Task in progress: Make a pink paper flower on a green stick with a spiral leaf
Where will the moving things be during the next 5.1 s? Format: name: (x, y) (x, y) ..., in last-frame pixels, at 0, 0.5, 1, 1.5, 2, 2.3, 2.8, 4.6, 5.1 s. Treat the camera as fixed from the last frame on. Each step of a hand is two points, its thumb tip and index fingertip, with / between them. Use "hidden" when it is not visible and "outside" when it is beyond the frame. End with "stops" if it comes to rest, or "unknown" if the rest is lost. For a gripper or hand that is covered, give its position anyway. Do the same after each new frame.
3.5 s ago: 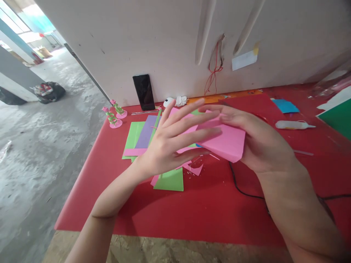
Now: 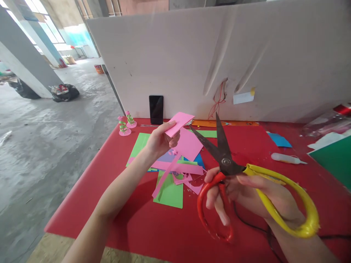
pink paper sheet: (179, 123) (181, 125) (188, 139) (201, 139) (201, 139) (202, 140) (200, 139) (203, 147) (202, 146)
scissors with red and yellow handles: (233, 172) (232, 169) (230, 169) (235, 169) (239, 174) (242, 177) (240, 176) (241, 140) (238, 143)
left hand: (179, 119)/(174, 130) (179, 122)/(174, 135) (190, 141)/(179, 151) (199, 143)/(194, 159) (200, 145)/(192, 164) (200, 145)/(193, 164) (198, 144)/(191, 163) (204, 153)/(193, 169) (204, 154)/(194, 168)
right hand: (228, 175)/(203, 183) (234, 174)/(212, 185) (230, 170)/(213, 191) (227, 172)/(218, 202) unknown

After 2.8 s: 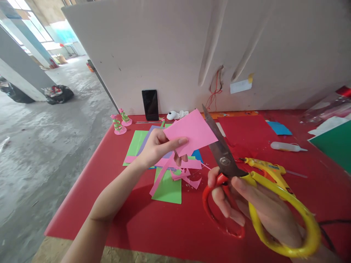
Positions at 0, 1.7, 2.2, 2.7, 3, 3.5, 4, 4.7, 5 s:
pink paper sheet: (191, 134) (197, 141) (196, 141) (196, 140) (206, 130) (209, 129) (206, 131) (203, 140) (203, 140)
scissors with red and yellow handles: (231, 172) (239, 131) (236, 134) stops
left hand: (189, 139)/(184, 159) (198, 148)/(187, 165) (199, 149)/(189, 164) (196, 139)/(184, 153) (187, 131)/(176, 141) (189, 130)/(178, 141) (191, 132)/(179, 143) (200, 144)/(188, 153) (202, 147)/(190, 153)
right hand: (225, 172)/(214, 195) (236, 122)/(236, 117) (233, 120)/(233, 117) (202, 143)/(204, 146) (220, 130)/(224, 136) (228, 126)/(228, 130) (220, 129)/(223, 133) (205, 137)/(208, 141) (205, 137)/(206, 140)

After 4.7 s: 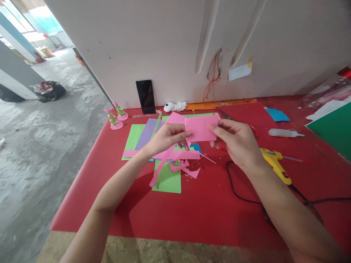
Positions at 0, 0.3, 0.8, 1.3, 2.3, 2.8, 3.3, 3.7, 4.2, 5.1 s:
pink paper sheet: (201, 129) (201, 129) (196, 128) (193, 130) (205, 125) (208, 129) (207, 136) (210, 133) (209, 137) (215, 144)
left hand: (198, 133)/(186, 143) (201, 136)/(188, 143) (195, 133)/(183, 140) (190, 132)/(173, 136) (189, 123)/(194, 125) (199, 136)/(200, 131) (210, 148)/(199, 151) (208, 147)/(206, 123) (207, 150)/(221, 132) (207, 151)/(230, 146)
right hand: (204, 126)/(206, 130) (203, 126)/(205, 129) (199, 127)/(205, 132) (198, 127)/(203, 132) (215, 122)/(217, 127) (219, 122)/(214, 112) (198, 141)/(194, 123) (205, 139)/(203, 125) (205, 146)/(200, 135) (202, 152)/(209, 140)

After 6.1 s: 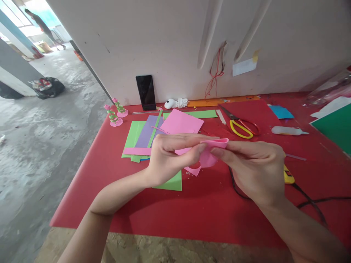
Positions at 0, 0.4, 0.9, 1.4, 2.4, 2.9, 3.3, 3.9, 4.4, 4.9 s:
pink paper sheet: (212, 151) (209, 149) (215, 156) (209, 173) (202, 141) (212, 143) (214, 145) (216, 145) (218, 153) (210, 156)
left hand: (207, 146)/(228, 144) (205, 137)/(213, 135) (210, 142)/(212, 148) (219, 160)/(190, 167) (204, 149)/(192, 156) (212, 151)/(200, 162) (213, 152)/(204, 161) (198, 131)/(198, 152) (206, 157)/(207, 167) (218, 156)/(197, 170)
right hand: (205, 150)/(207, 143) (208, 144)/(205, 144) (216, 149)/(239, 169) (205, 161)/(235, 171) (206, 139)/(209, 155) (223, 136)/(225, 160) (226, 139)/(229, 166) (226, 140)/(227, 166) (215, 152)/(225, 178) (218, 152)/(226, 176)

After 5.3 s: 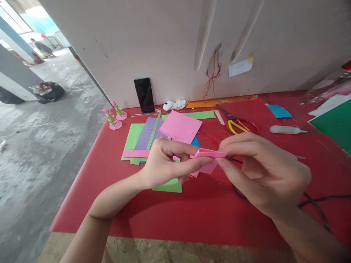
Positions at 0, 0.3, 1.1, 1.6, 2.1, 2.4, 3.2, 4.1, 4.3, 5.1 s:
pink paper sheet: (210, 157) (209, 156) (209, 164) (211, 173) (219, 170) (212, 173) (209, 168) (211, 170) (216, 173) (218, 172)
left hand: (215, 161)/(212, 173) (215, 162)/(208, 175) (211, 161)/(198, 167) (214, 171)/(189, 177) (198, 145)/(192, 170) (204, 151)/(191, 168) (213, 158)/(185, 170) (217, 164)/(189, 179) (222, 171)/(190, 181) (219, 169)/(193, 177)
right hand: (213, 158)/(219, 162) (212, 157)/(220, 162) (214, 157)/(221, 165) (215, 158)/(221, 167) (217, 155)/(226, 162) (213, 156)/(220, 162) (206, 152)/(210, 161) (205, 148)/(211, 159) (206, 151)/(212, 162) (205, 153)/(211, 156)

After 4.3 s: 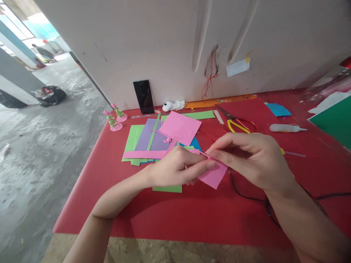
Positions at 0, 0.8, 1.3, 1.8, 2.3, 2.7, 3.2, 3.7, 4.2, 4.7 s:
pink paper sheet: (213, 171) (216, 171) (217, 167) (201, 133) (196, 138) (202, 151) (200, 139) (209, 137) (208, 139) (212, 138)
left hand: (219, 169)/(189, 180) (217, 167)/(192, 176) (214, 165)/(190, 176) (200, 140)/(186, 158) (208, 150)/(199, 168) (212, 162)/(196, 172) (211, 147)/(197, 172) (205, 149)/(195, 175) (208, 154)/(192, 181) (207, 152)/(197, 179)
right hand: (203, 150)/(210, 161) (202, 152)/(208, 155) (204, 145)/(208, 149) (205, 147)/(211, 159) (205, 143)/(216, 161) (206, 147)/(227, 162) (208, 141)/(213, 147) (198, 155)/(202, 152) (207, 145)/(222, 149) (203, 149)/(213, 154)

